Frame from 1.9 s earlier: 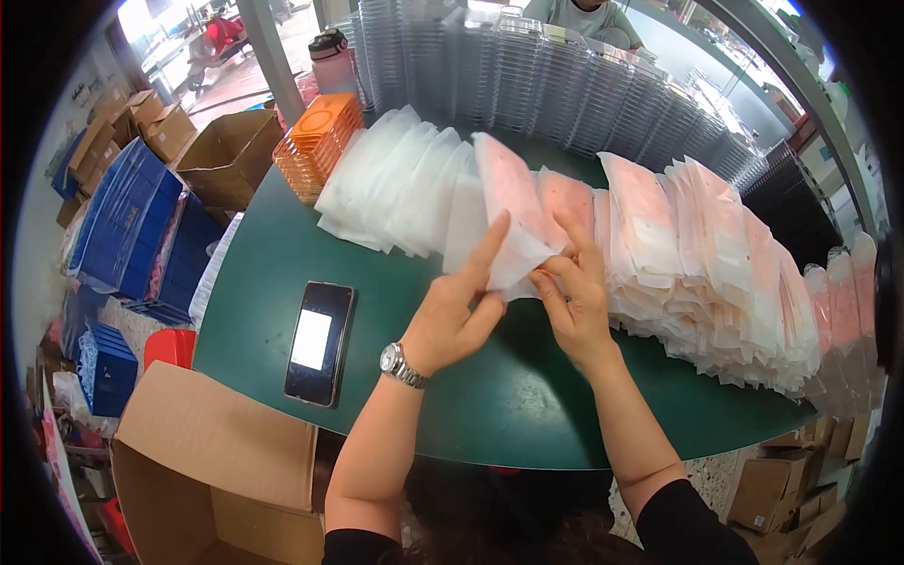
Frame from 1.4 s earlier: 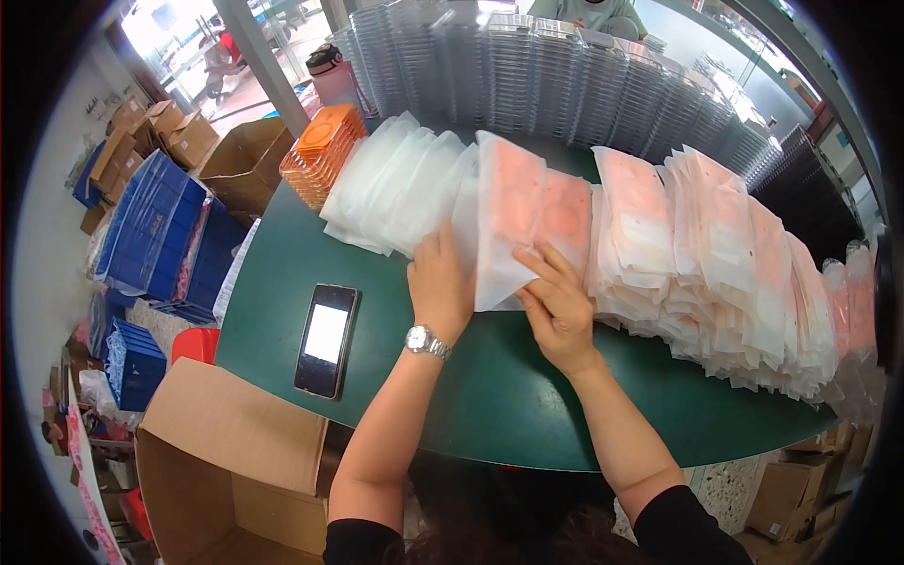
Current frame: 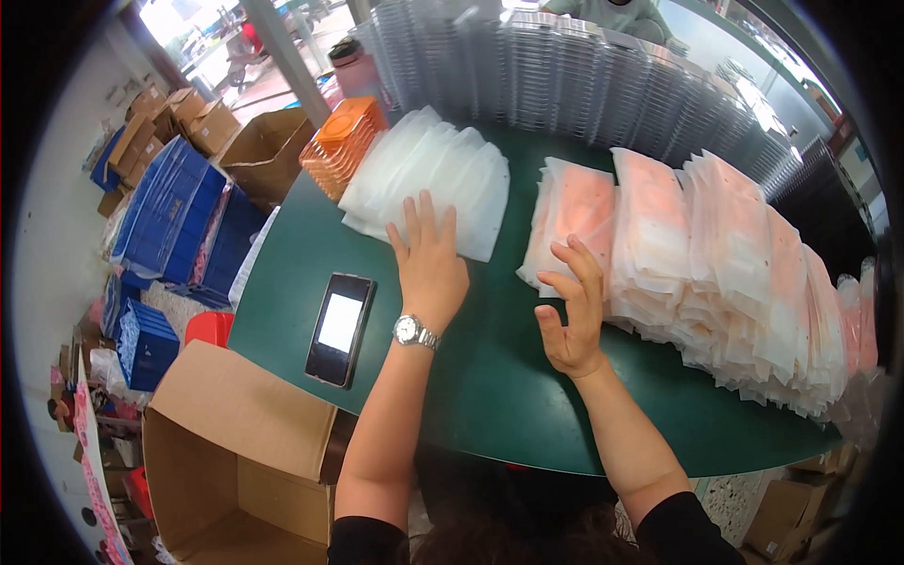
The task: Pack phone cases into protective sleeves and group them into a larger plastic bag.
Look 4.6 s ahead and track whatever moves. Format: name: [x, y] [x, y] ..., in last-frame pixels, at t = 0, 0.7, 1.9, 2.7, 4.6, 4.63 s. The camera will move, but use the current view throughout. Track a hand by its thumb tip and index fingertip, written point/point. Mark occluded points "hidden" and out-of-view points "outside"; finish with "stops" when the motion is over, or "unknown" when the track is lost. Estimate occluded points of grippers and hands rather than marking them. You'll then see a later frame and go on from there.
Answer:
orange phone case: [342, 121] [342, 124] [502, 281] stops
frosted plastic sleeve: [477, 201] [487, 183] [501, 198] [498, 199] [486, 205] [487, 204]
left hand: [442, 249]/[448, 206] [498, 260]/[499, 237] [457, 240]/[435, 206] [487, 231]/[474, 227] [461, 223]/[462, 227] [464, 227]/[464, 227]
right hand: [533, 304]/[542, 273] [330, 160]/[338, 147] [538, 352]/[532, 335] [541, 341]/[538, 323] [538, 351]/[535, 335] [537, 345]/[534, 329]

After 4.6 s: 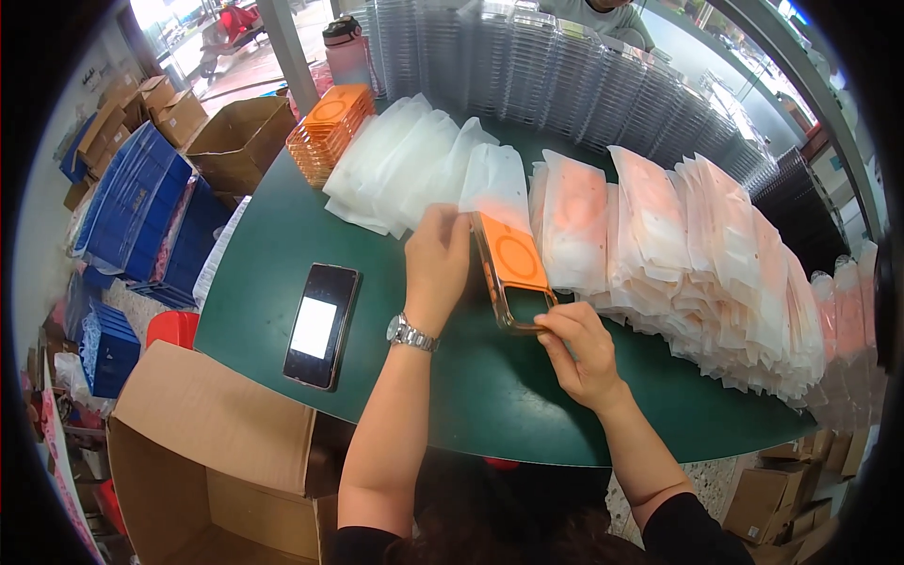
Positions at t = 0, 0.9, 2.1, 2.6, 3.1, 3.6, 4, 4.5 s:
orange phone case: [511, 261] [566, 216] [565, 219] [586, 210] stops
orange phone case: [333, 107] [333, 107] [333, 107] [333, 107] [333, 107] [316, 105] [445, 284] [495, 249]
frosted plastic sleeve: [494, 188] [568, 226] [565, 229] [585, 217] stops
frosted plastic sleeve: hidden hidden hidden [496, 179] [496, 181] [464, 175] [471, 200] [483, 190]
left hand: [461, 213]/[459, 214] [487, 181]/[484, 158] [537, 223]/[539, 194] [532, 205]/[523, 163] [473, 235]/[473, 227] [463, 214]/[457, 206] [445, 208]/[444, 211] [456, 220]/[451, 193]
right hand: [540, 335]/[540, 318] [563, 313]/[570, 303] [556, 317]/[561, 303] [557, 319]/[564, 294] [461, 253]/[448, 232] [321, 130]/[328, 123] [505, 365]/[496, 352] [531, 322]/[528, 309]

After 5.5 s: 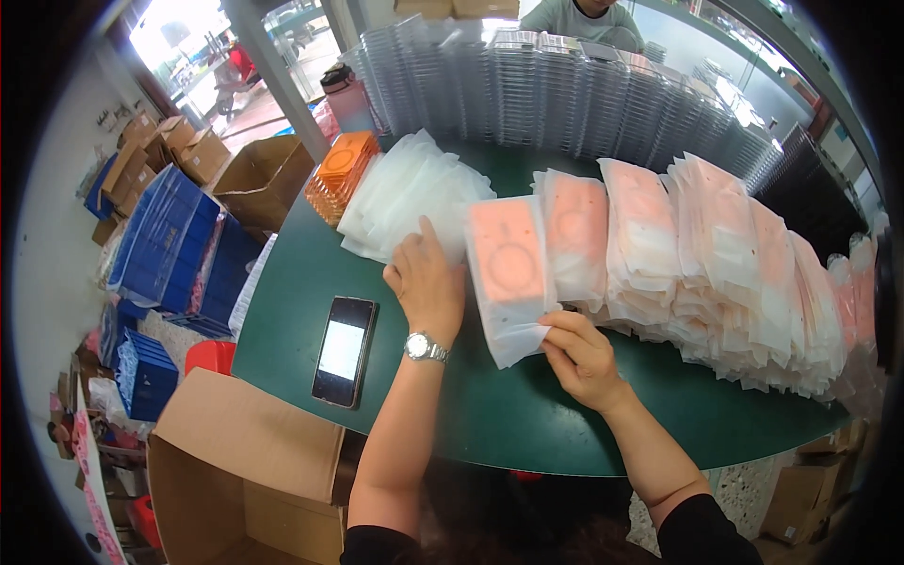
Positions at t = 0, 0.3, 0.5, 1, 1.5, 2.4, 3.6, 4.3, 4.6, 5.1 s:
orange phone case: [511, 268] [492, 271] [508, 260] [564, 222] [574, 223] stops
orange phone case: [345, 154] [345, 154] [345, 154] [345, 154] [345, 154] [310, 153] [526, 360] [520, 354] [505, 328] [491, 314]
frosted plastic sleeve: [511, 278] [494, 279] [510, 271] [565, 231] [574, 231] stops
frosted plastic sleeve: hidden hidden hidden [456, 225] [466, 216] [443, 260] [494, 267] [485, 257] [480, 257] [476, 236]
left hand: [452, 266]/[426, 223] [437, 264]/[450, 251] [464, 271]/[479, 253] [542, 216]/[534, 199] [455, 275]/[449, 253] [441, 247]/[445, 245] [502, 314]/[499, 298] [496, 295]/[499, 285] [494, 299]/[490, 293] [472, 282]/[472, 275]
right hand: [546, 343]/[541, 331] [536, 357]/[534, 346] [536, 353]/[536, 343] [537, 345]/[544, 317] [532, 354]/[532, 345] [339, 172]/[344, 166] [564, 426]/[561, 417] [549, 419]/[546, 409] [538, 388]/[537, 377] [526, 375]/[524, 363]

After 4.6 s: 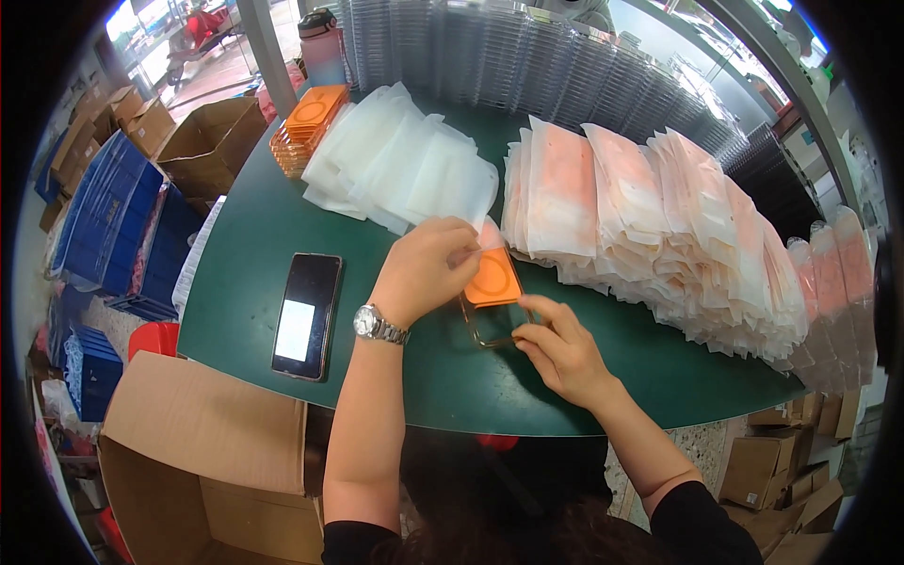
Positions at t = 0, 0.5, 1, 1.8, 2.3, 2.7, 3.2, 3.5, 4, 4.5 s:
orange phone case: [489, 282] [474, 267] [477, 249] [474, 256] [510, 227] [555, 160] [564, 159] stops
orange phone case: [315, 109] [315, 109] [315, 109] [315, 109] [315, 109] [315, 109] [315, 109] [315, 109] [307, 112] [428, 150]
frosted plastic sleeve: [466, 205] [465, 182] [480, 262] [477, 268] [510, 241] [556, 168] [564, 166] stops
frosted plastic sleeve: hidden hidden hidden hidden hidden hidden [444, 171] [453, 180] [447, 170] [443, 195]
left hand: [474, 253]/[469, 247] [452, 234]/[451, 227] [480, 297]/[484, 298] [355, 163]/[350, 151] [492, 230]/[473, 196] [540, 151]/[536, 139] [411, 216]/[406, 189] [451, 231]/[446, 201] [443, 231]/[444, 230] [444, 223]/[444, 225]
right hand: [522, 346]/[523, 334] [509, 333]/[509, 320] [502, 323]/[505, 309] [496, 341]/[495, 324] [503, 342]/[512, 314] [498, 329]/[512, 281] [502, 326]/[503, 314] [486, 319]/[487, 305] [302, 145]/[309, 135] [475, 236]/[467, 224]

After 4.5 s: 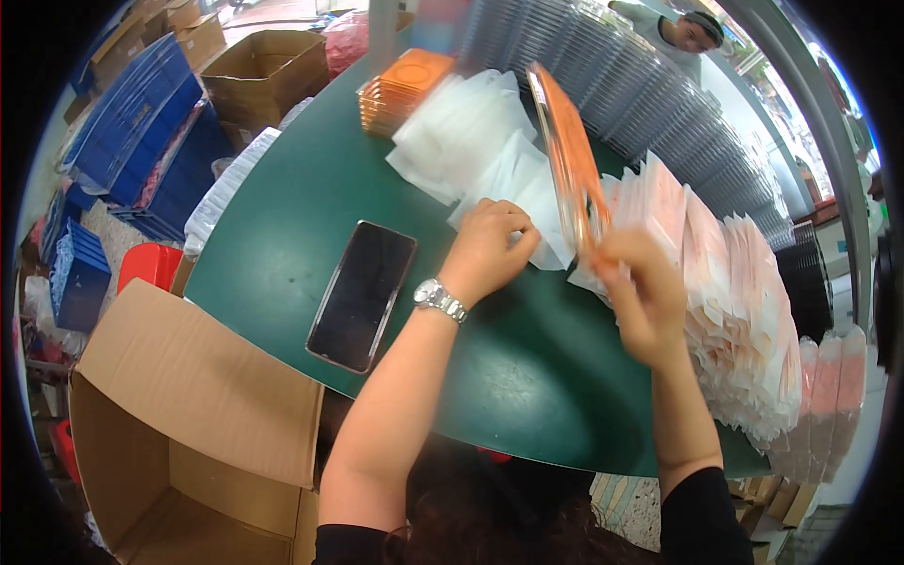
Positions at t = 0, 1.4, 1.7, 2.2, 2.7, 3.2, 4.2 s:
orange phone case: [568, 167] [567, 228] [550, 217] [572, 216] [673, 207] [682, 213] [682, 213]
frosted plastic sleeve: [534, 205] [566, 231] [553, 227] [570, 228] [668, 214] [674, 224] [674, 224]
frosted plastic sleeve: hidden hidden hidden hidden hidden [526, 222] [545, 194]
left hand: [528, 234]/[525, 236] [560, 271]/[556, 261] [512, 215]/[499, 189] [533, 201]/[526, 194] [619, 175]/[615, 176] [578, 167]/[564, 146] [533, 253]/[533, 239]
right hand: [591, 274]/[589, 261] [552, 291]/[560, 283] [541, 282]/[542, 272] [543, 292]/[545, 278] [525, 299]/[536, 273] [523, 306]/[526, 264] [398, 103]/[408, 100]

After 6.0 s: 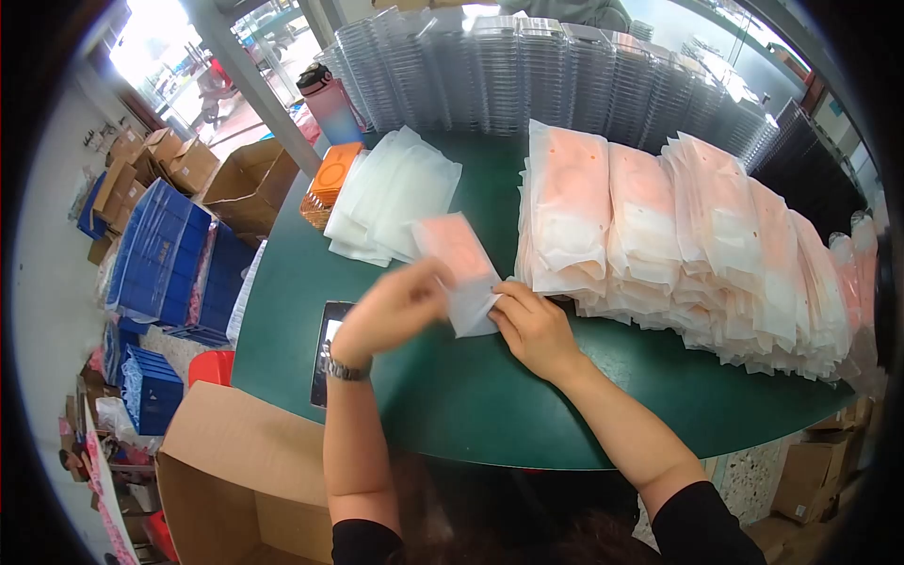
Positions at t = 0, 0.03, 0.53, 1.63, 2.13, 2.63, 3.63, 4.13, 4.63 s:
orange phone case: [459, 263] [465, 262] [459, 261] [641, 175] [642, 192] stops
orange phone case: [333, 168] [333, 168] [333, 168] [333, 168] [333, 168] [333, 168] [510, 309] [502, 347] [486, 361]
frosted plastic sleeve: [460, 274] [466, 274] [457, 273] [642, 183] [643, 200] stops
frosted plastic sleeve: hidden hidden hidden [429, 208] [429, 208] [433, 193] [464, 229] [469, 236] [469, 241]
left hand: [437, 293]/[445, 278] [430, 281]/[436, 267] [401, 211]/[379, 203] [629, 163]/[617, 125] [385, 239]/[367, 209] [450, 259]/[446, 245] [465, 270]/[460, 274] [457, 265]/[454, 265] [460, 273]/[459, 277]
right hand: [500, 313]/[502, 301] [500, 314]/[501, 303] [486, 323]/[484, 308] [477, 342]/[474, 314] [483, 334]/[483, 326] [378, 253]/[371, 239] [541, 387]/[529, 370] [547, 405]/[536, 394] [544, 416]/[532, 407]

